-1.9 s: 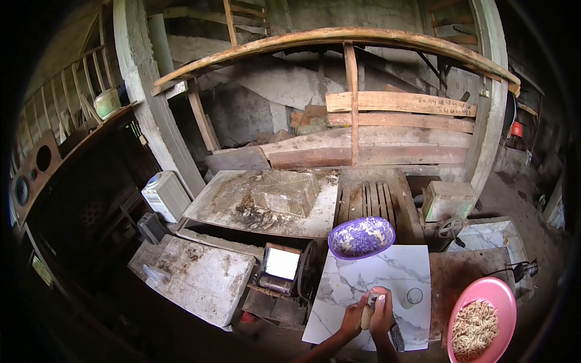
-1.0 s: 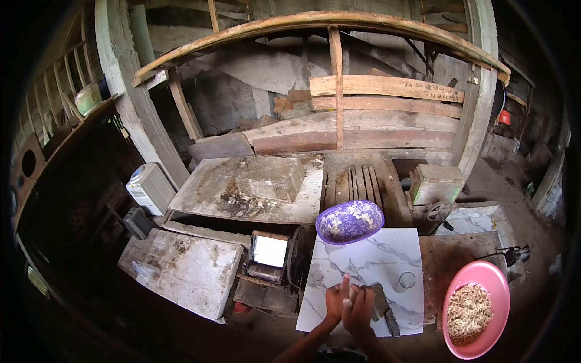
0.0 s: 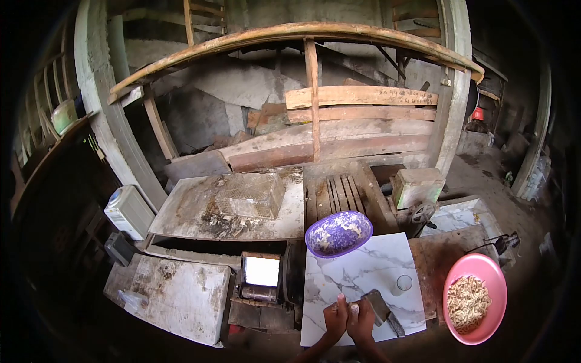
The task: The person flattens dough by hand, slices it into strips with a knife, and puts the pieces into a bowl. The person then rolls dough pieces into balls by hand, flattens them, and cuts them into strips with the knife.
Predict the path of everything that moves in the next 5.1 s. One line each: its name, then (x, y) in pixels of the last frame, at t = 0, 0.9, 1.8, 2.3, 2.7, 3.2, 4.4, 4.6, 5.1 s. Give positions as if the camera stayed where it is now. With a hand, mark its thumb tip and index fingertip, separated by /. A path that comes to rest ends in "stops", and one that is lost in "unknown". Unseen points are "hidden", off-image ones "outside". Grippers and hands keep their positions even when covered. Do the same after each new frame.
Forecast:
large lump of pale dough: (353, 311) (335, 311) (344, 308) (342, 310) (348, 303) (349, 306) (380, 317) (382, 312) (374, 310)
left hand: (341, 296)/(345, 312) (326, 295)/(336, 303) (333, 289)/(339, 308) (334, 287)/(345, 297) (338, 288)/(353, 300) (338, 291)/(349, 306) (357, 305)/(371, 300) (363, 304)/(375, 300) (362, 295)/(367, 310)
right hand: (352, 304)/(353, 307) (343, 301)/(340, 310) (343, 301)/(347, 304) (344, 302)/(345, 309) (349, 302)/(354, 295) (347, 315)/(350, 304) (387, 317)/(383, 324) (391, 304)/(381, 310) (383, 307)/(385, 297)

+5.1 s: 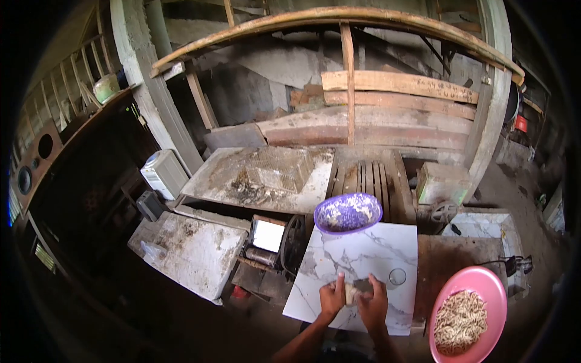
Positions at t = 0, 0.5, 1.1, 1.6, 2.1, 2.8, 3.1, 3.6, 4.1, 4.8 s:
large lump of pale dough: (350, 293) (344, 289) (349, 272) (353, 286) (348, 291) (341, 285) (349, 288) (339, 286) (334, 288) (339, 304)
left hand: (342, 274)/(346, 291) (336, 264)/(343, 287) (331, 267)/(345, 267) (350, 278)/(348, 290) (335, 276)/(343, 293) (343, 274)/(347, 276) (362, 279)/(366, 270) (358, 281)/(357, 279) (346, 280)/(343, 291) (361, 302)/(362, 292)
right hand: (359, 291)/(365, 282) (353, 272)/(355, 281) (363, 266)/(355, 262) (354, 280)/(358, 282) (355, 286)/(353, 285) (373, 282)/(374, 280) (371, 274)/(377, 268) (363, 280)/(367, 274) (356, 291)/(358, 286) (366, 296)/(369, 293)

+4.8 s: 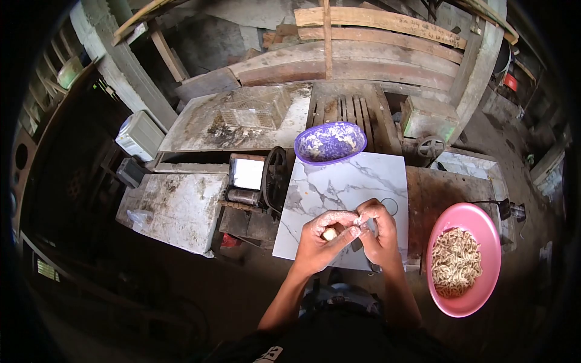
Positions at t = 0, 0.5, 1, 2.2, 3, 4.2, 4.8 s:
large lump of pale dough: (330, 234) (329, 235) (331, 232) (352, 222) (343, 221) (300, 211) (318, 225)
small piece of pale dough: hidden hidden hidden hidden hidden (349, 208) (354, 173)
left hand: (355, 230)/(354, 219) (355, 230)/(355, 219) (355, 225)/(355, 215) (346, 211)/(349, 220) (347, 215)/(346, 216) (282, 197)/(302, 204) (315, 218)/(322, 212)
right hand: (359, 224)/(362, 219) (358, 225)/(364, 220) (360, 220)/(366, 218) (354, 222)/(353, 209) (363, 211)/(355, 215) (351, 211)/(351, 205) (364, 194)/(362, 190)

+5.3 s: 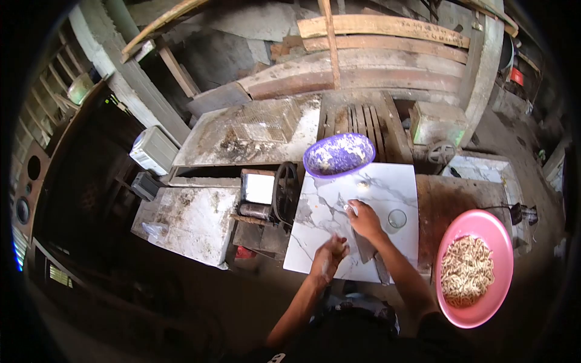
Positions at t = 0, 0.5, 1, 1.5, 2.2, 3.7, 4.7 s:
large lump of pale dough: (342, 247) (344, 249) (345, 250) hidden hidden (325, 238) (324, 238)
small piece of pale dough: (363, 185) (362, 188) (362, 199) (367, 199) stops
clear drinking glass: (396, 220) (396, 220) (396, 220) (396, 220) (396, 220) (396, 220) (341, 223)
left hand: (332, 235)/(341, 237) (320, 246)/(326, 259) (330, 239)/(347, 239) (333, 238)/(362, 241) (326, 239)/(356, 243) (325, 258)/(325, 239) (332, 264)/(325, 244)
right hand: (350, 211)/(352, 203) (364, 195)/(364, 183) (358, 200)/(362, 193) (352, 249)/(353, 245) (334, 261)/(337, 246) (385, 241)/(392, 239) (330, 236)/(337, 216)

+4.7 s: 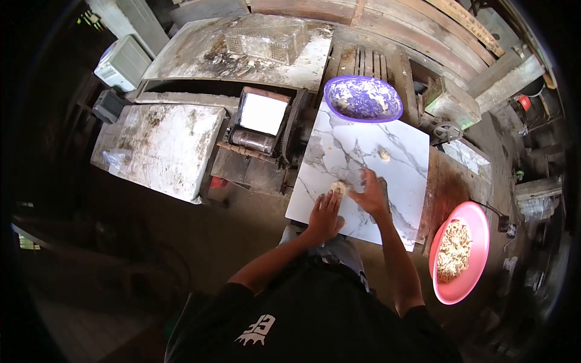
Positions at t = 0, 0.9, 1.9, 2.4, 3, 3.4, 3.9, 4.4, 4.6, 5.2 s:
large lump of pale dough: (339, 190) (334, 191) hidden hidden hidden hidden hidden hidden hidden (342, 178)
clear drinking glass: (367, 180) (332, 175) (336, 179) (333, 183) (333, 176) (339, 158) (331, 171) (338, 168) (334, 166) (356, 164)
left hand: (344, 220)/(339, 196) (341, 221)/(334, 196) (323, 231)/(314, 214) (327, 230)/(315, 213) (324, 226)/(316, 209) (344, 209)/(338, 183) (340, 210)/(334, 192) (345, 203)/(336, 192) (341, 195)/(330, 186) (339, 169)/(341, 175)
right hand: (351, 191)/(362, 169) (330, 161)/(332, 158) (331, 169)/(334, 171) (328, 173)/(333, 168) (326, 166)/(337, 152) (334, 146)/(341, 142) (322, 173)/(328, 160) (322, 182)/(336, 162) (323, 177)/(337, 160) (346, 162)/(356, 163)

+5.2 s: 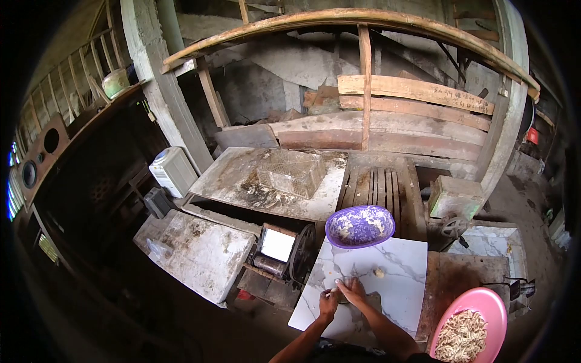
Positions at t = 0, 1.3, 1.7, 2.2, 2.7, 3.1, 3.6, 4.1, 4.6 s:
large lump of pale dough: (338, 295) (343, 308) (340, 309) (335, 316) (337, 310) (335, 314) (325, 328) (325, 328) (335, 310)
clear drinking glass: (348, 283) (367, 304) (369, 314) (345, 304) (344, 294) (337, 297) (332, 313) (332, 307) (333, 324)
left hand: (334, 288)/(338, 293) (347, 307)/(349, 306) (340, 304)/(340, 294) (340, 337)/(339, 319) (342, 339)/(336, 319) (341, 340)/(335, 320) (316, 333)/(311, 330) (307, 305)/(305, 305) (331, 304)/(330, 304)
right hand: (337, 282)/(350, 282) (364, 296)/(371, 298) (368, 302)/(374, 309) (331, 308)/(344, 298) (339, 290)/(344, 286) (331, 293)/(336, 290) (326, 310)/(331, 304) (327, 304)/(332, 298) (325, 327)/(334, 315)

